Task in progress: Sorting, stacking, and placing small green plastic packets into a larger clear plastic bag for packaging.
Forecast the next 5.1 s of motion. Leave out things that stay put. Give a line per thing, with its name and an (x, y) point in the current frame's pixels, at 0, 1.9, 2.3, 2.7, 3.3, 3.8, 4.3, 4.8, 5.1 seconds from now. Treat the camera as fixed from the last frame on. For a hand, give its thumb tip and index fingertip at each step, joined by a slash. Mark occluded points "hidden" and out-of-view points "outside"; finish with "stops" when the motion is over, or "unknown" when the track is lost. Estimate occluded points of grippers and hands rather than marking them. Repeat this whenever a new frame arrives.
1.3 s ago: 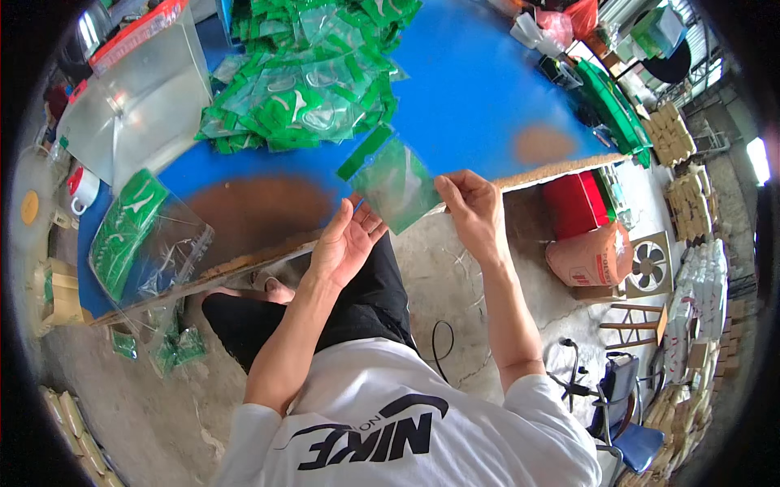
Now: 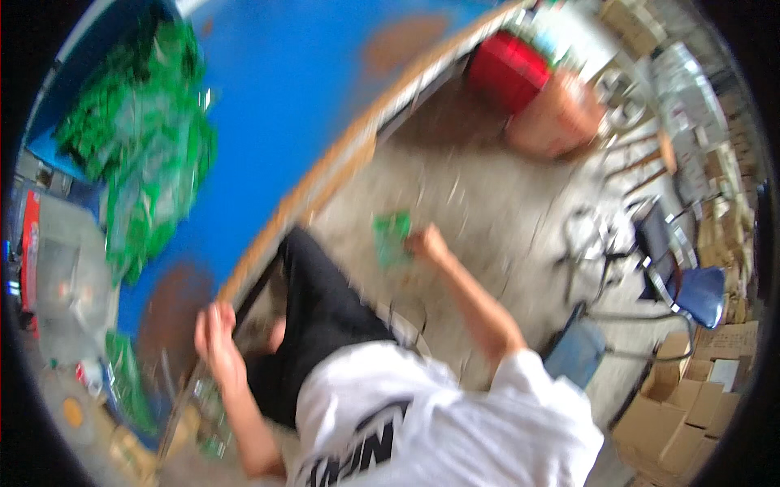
large clear plastic bag of green packets: (132, 387) (144, 407) stops
stack of green plastic packets: hidden hidden (204, 330) (204, 378) (202, 373) (205, 380) (202, 370) (204, 372) (205, 376)
left hand: (211, 313)/(219, 310) (142, 406)/(120, 408) (208, 398)/(185, 399) (209, 387)/(205, 381) (217, 387)/(196, 380) (226, 389)/(214, 375) (224, 389)/(207, 382) (223, 386)/(221, 374) (220, 384)/(217, 372)
right hand: (399, 243)/(396, 242) (160, 288)/(141, 235) (241, 340)/(203, 327) (193, 334)/(166, 300) (190, 315)/(181, 290) (226, 341)/(191, 317) (150, 305)/(162, 294) (170, 324)/(154, 309) (198, 344)/(180, 337)

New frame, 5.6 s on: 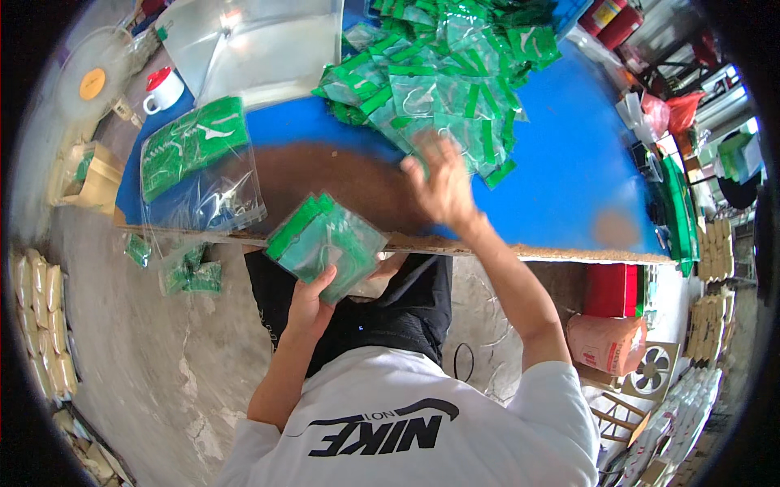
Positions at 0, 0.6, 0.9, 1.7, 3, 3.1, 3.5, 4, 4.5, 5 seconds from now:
stack of green plastic packets: (325, 246) (324, 249) (339, 241) (344, 246) (336, 246) (324, 253) (322, 241) (325, 250) stops
left hand: (333, 269)/(331, 248) (330, 280)/(331, 255) (338, 274)/(341, 251) (339, 277)/(345, 254) (332, 285)/(331, 257) (325, 290)/(325, 260) (324, 279)/(320, 254) (318, 286)/(321, 258) (326, 289)/(327, 259) (322, 291)/(333, 257)
right hand: (406, 176)/(419, 152) (385, 246)/(382, 215) (414, 205)/(424, 174) (424, 224)/(435, 188) (391, 201)/(395, 171) (389, 202)/(395, 163) (403, 159)/(414, 129) (415, 132)/(433, 108) (417, 165)/(421, 138) (415, 205)/(418, 176)

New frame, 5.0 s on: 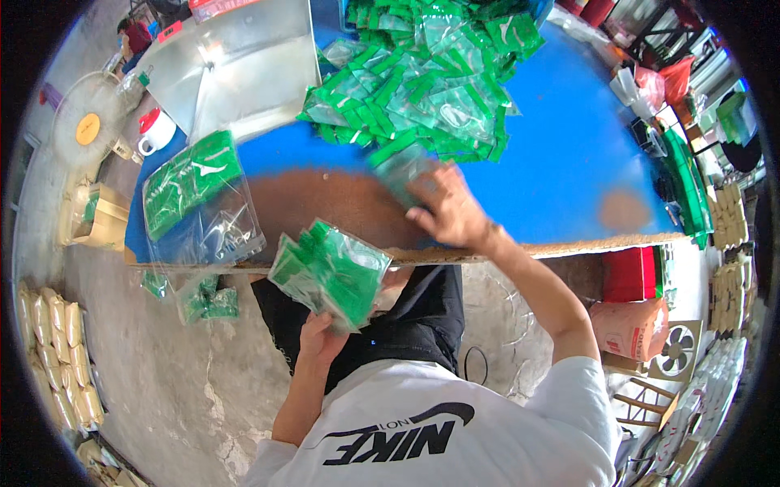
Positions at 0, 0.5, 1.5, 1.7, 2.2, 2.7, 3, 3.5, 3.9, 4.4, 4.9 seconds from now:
stack of green plastic packets: (330, 273) (336, 277) (317, 274) (329, 266) (318, 269) (321, 267) (319, 266) (314, 266) (315, 272) (335, 189) (334, 180)
left hand: (328, 314)/(337, 278) (333, 304)/(339, 281) (322, 317)/(323, 281) (330, 310)/(330, 277) (320, 311)/(332, 281) (320, 314)/(325, 279) (317, 314)/(321, 279) (315, 313)/(323, 279) (328, 310)/(330, 280) (345, 236)/(314, 174) (336, 216)/(283, 162)
right hand: (412, 216)/(412, 186) (438, 101)/(465, 86) (385, 264)/(376, 234) (394, 231)/(390, 202) (374, 261)/(361, 238) (393, 163)/(410, 130) (379, 204)/(375, 190) (392, 221)/(391, 192) (330, 286)/(342, 211) (349, 230)/(368, 144) (336, 217)/(347, 168)

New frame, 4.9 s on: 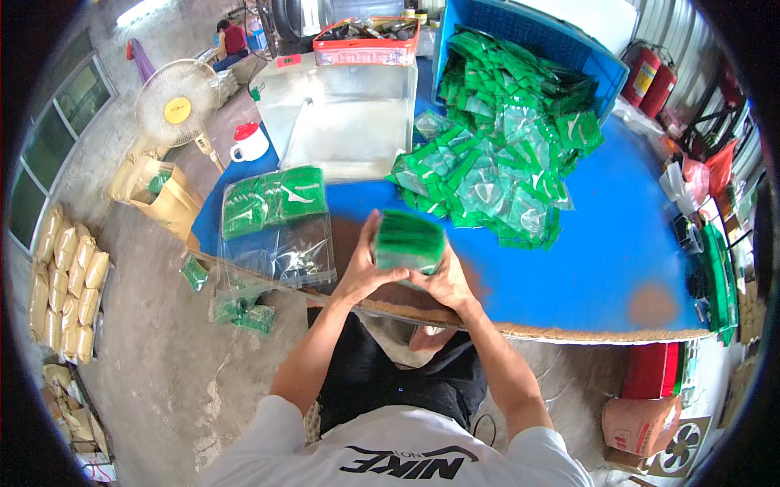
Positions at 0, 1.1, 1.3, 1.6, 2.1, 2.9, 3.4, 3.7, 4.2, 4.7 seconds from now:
large clear plastic bag of green packets: (278, 226) (278, 226) (278, 226) (278, 226) (278, 226) (300, 238) (311, 241) (333, 254) (343, 258) (342, 258)
stack of green plastic packets: (409, 241) (405, 256) (415, 265) (421, 304) (432, 298) (391, 272) (370, 285) (353, 264) (346, 251) (350, 256)
left hand: (405, 271)/(369, 214) (417, 281)/(400, 236) (421, 296)/(411, 240) (380, 276)/(385, 249) (300, 262)/(290, 243) (342, 257)/(337, 259) (347, 239)/(343, 245) (345, 226)/(339, 232) (357, 204)/(354, 211) (290, 218)/(303, 205)
right hand: (404, 273)/(423, 234) (403, 287)/(410, 209) (420, 289)/(425, 239) (414, 310)/(421, 269) (454, 281)/(437, 271) (397, 247)/(396, 243) (369, 257)/(361, 262) (348, 234)/(339, 239) (377, 213)/(334, 226) (373, 210)/(352, 218)

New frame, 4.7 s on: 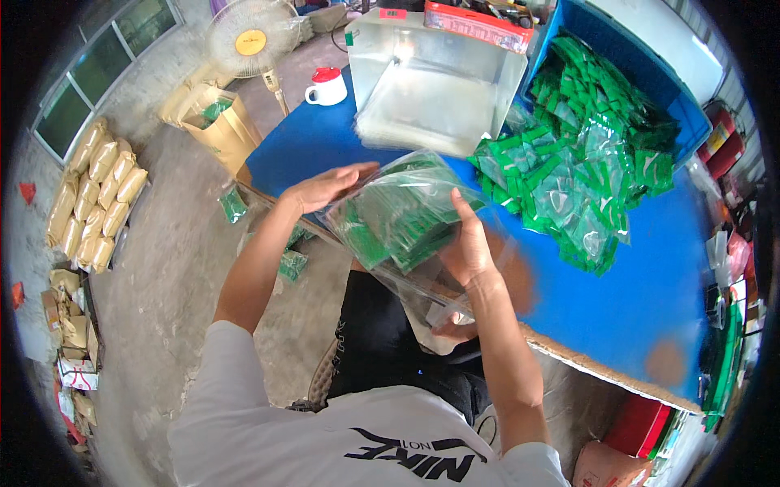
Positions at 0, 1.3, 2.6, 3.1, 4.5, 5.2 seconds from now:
large clear plastic bag of green packets: (408, 225) (436, 234) (412, 226) (378, 186) stops
stack of green plastic packets: hidden hidden hidden hidden (458, 295) (442, 292)
left hand: (364, 171)/(375, 161) (410, 197)/(413, 167) (411, 249)/(422, 199) (418, 248)/(411, 255) (453, 320)/(455, 313) (441, 315)/(444, 302)
right hand: (458, 186)/(428, 188) (468, 185)/(466, 208) (542, 206)/(571, 195) (547, 205)/(578, 187) (483, 329)/(494, 299) (483, 326)/(492, 295)

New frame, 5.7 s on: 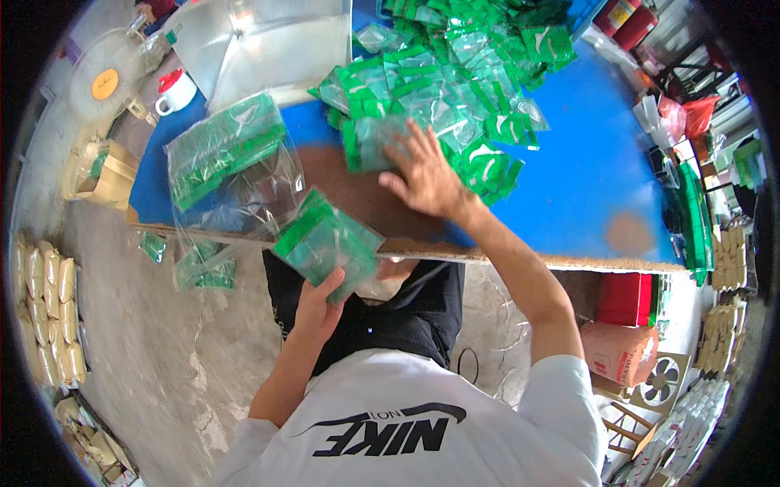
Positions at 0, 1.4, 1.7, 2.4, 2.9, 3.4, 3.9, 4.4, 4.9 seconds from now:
stack of green plastic packets: (327, 243) (331, 252) (317, 247) (324, 257) (318, 244) (309, 246) (322, 261) (328, 258) (340, 244)
small green plastic packet: hidden hidden hidden hidden (396, 212) (387, 220) (410, 250) hidden hidden
small green plastic packet: hidden hidden (475, 195) (475, 195) (475, 195) (475, 195) (475, 195) (443, 218) hidden
left hand: (339, 269)/(337, 251) (335, 284)/(332, 258) (321, 277)/(326, 256) (327, 285)/(334, 263) (325, 274)/(327, 251) (315, 270)/(320, 248) (321, 299)/(319, 259) (319, 302)/(323, 262) (326, 285)/(335, 255)
right hand: (384, 181)/(388, 148) (407, 154)/(421, 116) (391, 196)/(397, 156) (392, 258)/(390, 223) (382, 263)/(372, 231) (386, 284)/(370, 234) (426, 232)/(418, 237) (405, 252)/(416, 223) (435, 229)/(460, 199)

